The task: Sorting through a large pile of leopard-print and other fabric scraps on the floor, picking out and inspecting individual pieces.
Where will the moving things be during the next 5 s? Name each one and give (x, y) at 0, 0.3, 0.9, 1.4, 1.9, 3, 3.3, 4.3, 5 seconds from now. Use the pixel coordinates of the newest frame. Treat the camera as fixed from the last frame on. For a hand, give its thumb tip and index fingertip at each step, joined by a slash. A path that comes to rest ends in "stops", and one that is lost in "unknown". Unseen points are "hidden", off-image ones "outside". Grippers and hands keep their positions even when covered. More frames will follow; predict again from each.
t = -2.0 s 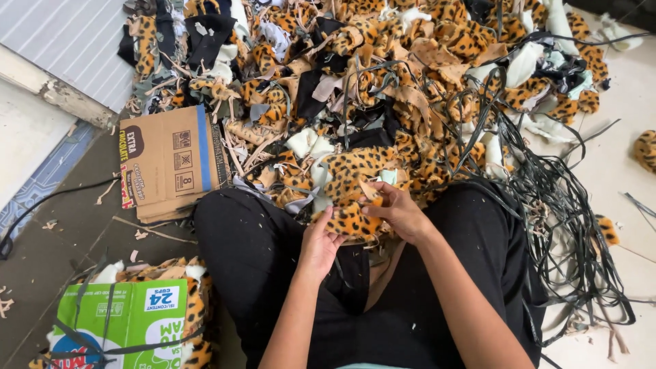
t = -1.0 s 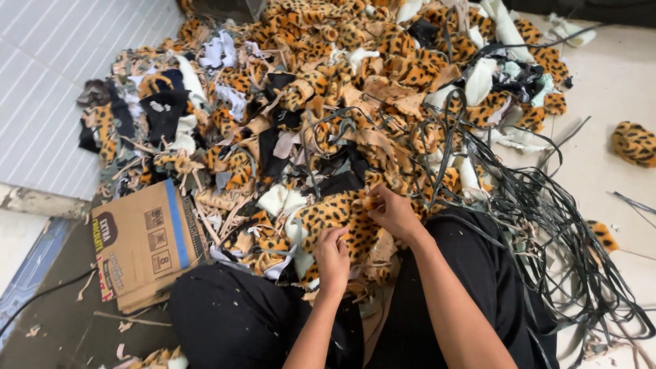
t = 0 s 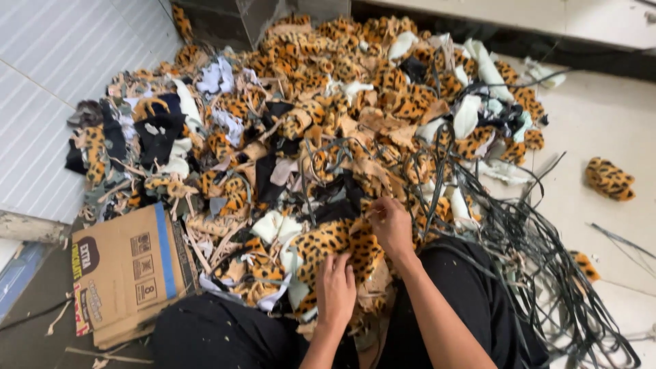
long leopard-print scrap: hidden (372, 178) (367, 179) (380, 184) (367, 185) (367, 275) (368, 283) (369, 279) (369, 274)
left hand: (349, 265)/(348, 256) (346, 241)/(347, 233) (361, 205)/(359, 185) (359, 189)/(358, 184) (357, 236)/(358, 228) (351, 320)/(349, 309) (350, 325)/(348, 315) (359, 326)/(359, 296) (380, 340)/(371, 305)
right hand: (375, 210)/(372, 208) (375, 168)/(378, 162) (386, 173)/(390, 166) (358, 184)/(354, 193) (381, 160)/(381, 176) (374, 256)/(376, 234) (372, 257)/(380, 259) (379, 259)/(378, 256) (376, 254)/(377, 247)

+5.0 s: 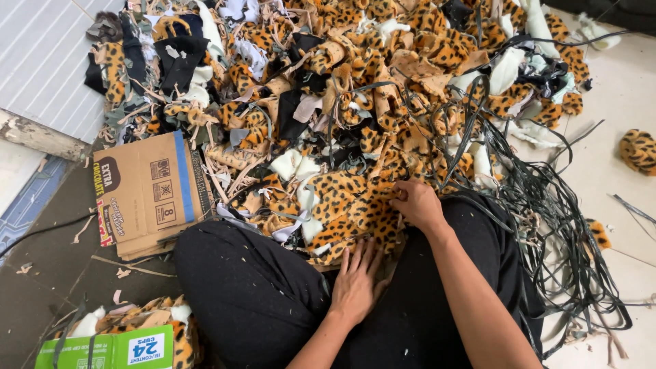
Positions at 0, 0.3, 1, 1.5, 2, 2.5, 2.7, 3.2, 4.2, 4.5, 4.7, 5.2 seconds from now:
long leopard-print scrap: (383, 219) (383, 217) (378, 224) (368, 225) (365, 225) (370, 224) stops
left hand: (389, 278)/(383, 246) (388, 278)/(383, 249) (347, 247)/(342, 226) (340, 245)/(338, 237) (337, 245)/(336, 228) (349, 215)/(345, 190) (349, 214)/(343, 188) (360, 206)/(357, 186) (350, 168)/(354, 160) (338, 165)/(344, 156) (338, 176)/(343, 166) (334, 178)/(338, 163)
right hand: (392, 201)/(394, 194) (400, 195)/(397, 193) (382, 206)/(380, 195) (365, 232)/(362, 219) (362, 215)/(359, 211) (360, 191)/(360, 189) (358, 191)/(361, 193) (378, 173)/(376, 157) (392, 162)/(378, 152) (398, 160)/(382, 148) (391, 163)/(375, 159) (384, 161)/(374, 142)

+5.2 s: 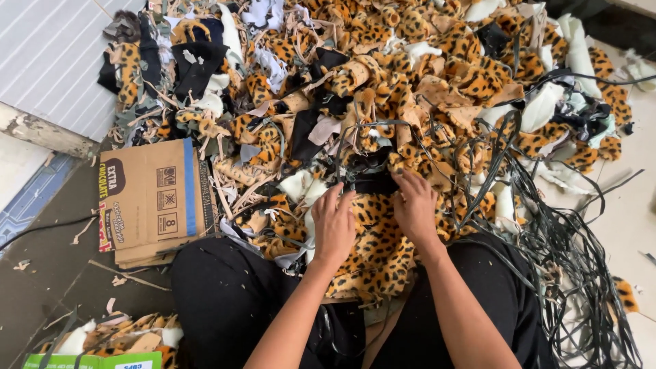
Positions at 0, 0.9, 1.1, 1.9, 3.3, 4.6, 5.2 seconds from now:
small leopard-print scrap: hidden (352, 236) (341, 254) (340, 261) hidden hidden hidden
pale lavender fabric strip: (289, 258) (289, 258) (289, 258) (289, 258) (289, 258) (276, 232) (279, 241)
left hand: (348, 210)/(354, 194) (346, 222)/(345, 220) (340, 232)/(336, 231) (341, 261)/(335, 237) (335, 252)/(332, 245) (282, 249)/(283, 236) (341, 263)/(341, 241)
right hand: (403, 195)/(394, 174) (379, 211)/(375, 192) (380, 200)/(376, 190) (392, 182)/(400, 172) (374, 232)/(372, 219) (287, 272)/(272, 255) (383, 263)/(373, 240)

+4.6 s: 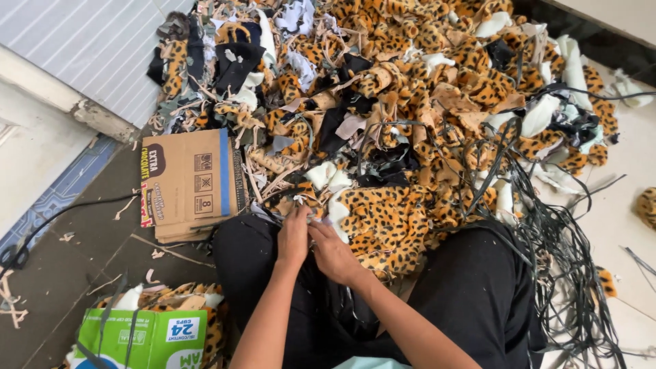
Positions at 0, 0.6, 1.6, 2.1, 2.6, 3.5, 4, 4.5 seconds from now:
left hand: (307, 228)/(308, 216) (360, 240)/(361, 221) (361, 260)/(359, 254) (354, 248)/(348, 245) (349, 244)/(345, 246) (359, 258)/(355, 261) (357, 254)/(354, 259) (365, 261)/(360, 261)
right hand: (316, 244)/(303, 229) (396, 243)/(388, 222) (392, 247)/(391, 245) (394, 244)/(386, 238) (392, 244)/(382, 235) (379, 257)/(379, 255) (379, 253)/(381, 253) (387, 263)/(386, 260)

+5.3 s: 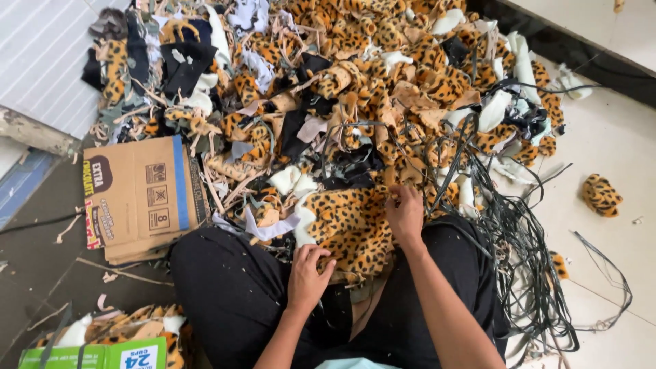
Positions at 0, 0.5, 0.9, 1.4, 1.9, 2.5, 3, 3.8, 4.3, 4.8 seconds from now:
narrow tan-backed leopard scrap: (393, 194) (394, 172) (387, 189) (343, 245) (340, 254) (335, 261) (340, 268) (328, 265) (333, 267) (333, 267)
left hand: (334, 261)/(328, 258) (332, 253)/(328, 253) (380, 243)/(376, 231) (322, 238)/(326, 234) (313, 244)/(307, 243) (326, 262)/(319, 248) (326, 264)/(323, 257) (323, 261)/(315, 265) stops
right hand: (391, 198)/(389, 190) (397, 169)/(392, 173) (401, 194)/(390, 192) (364, 249)/(359, 250) (364, 258)/(361, 258) (330, 275)/(324, 251) (356, 263)/(357, 264) (352, 275)/(348, 260) (356, 278)/(354, 257) (353, 282)/(352, 262)

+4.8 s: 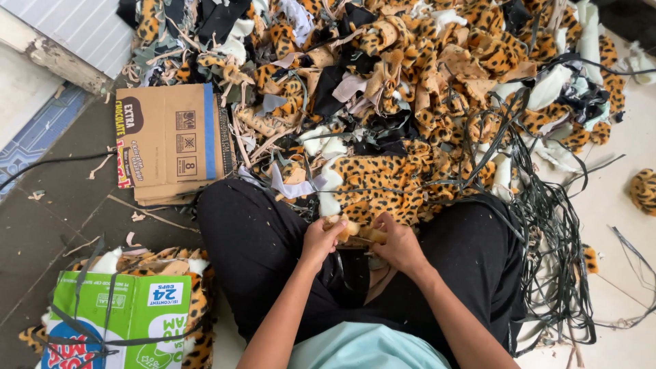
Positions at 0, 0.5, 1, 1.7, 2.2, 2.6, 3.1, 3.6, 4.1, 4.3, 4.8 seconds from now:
narrow tan-backed leopard scrap: (359, 232) (359, 229) (371, 224) (359, 237) (364, 237) (377, 236) (381, 234) (382, 236) (381, 234) stops
left hand: (346, 222)/(341, 226) (348, 223)/(342, 232) (374, 217)/(365, 227) (343, 233)/(338, 238) (353, 233)/(350, 231) (355, 245)/(362, 233) (355, 247)/(367, 235) (359, 248)/(369, 238) (359, 248)/(369, 236) (359, 248)/(367, 237) (360, 241)/(363, 227)
right hand: (377, 248)/(378, 228) (425, 235)/(422, 219) (372, 206)/(365, 218) (371, 235)/(383, 239) (374, 236)/(390, 243) (401, 233)/(399, 231) (408, 233)/(405, 226) (407, 229)/(399, 224) (406, 238)/(398, 236) (409, 233)/(402, 230) (396, 197)/(395, 185)

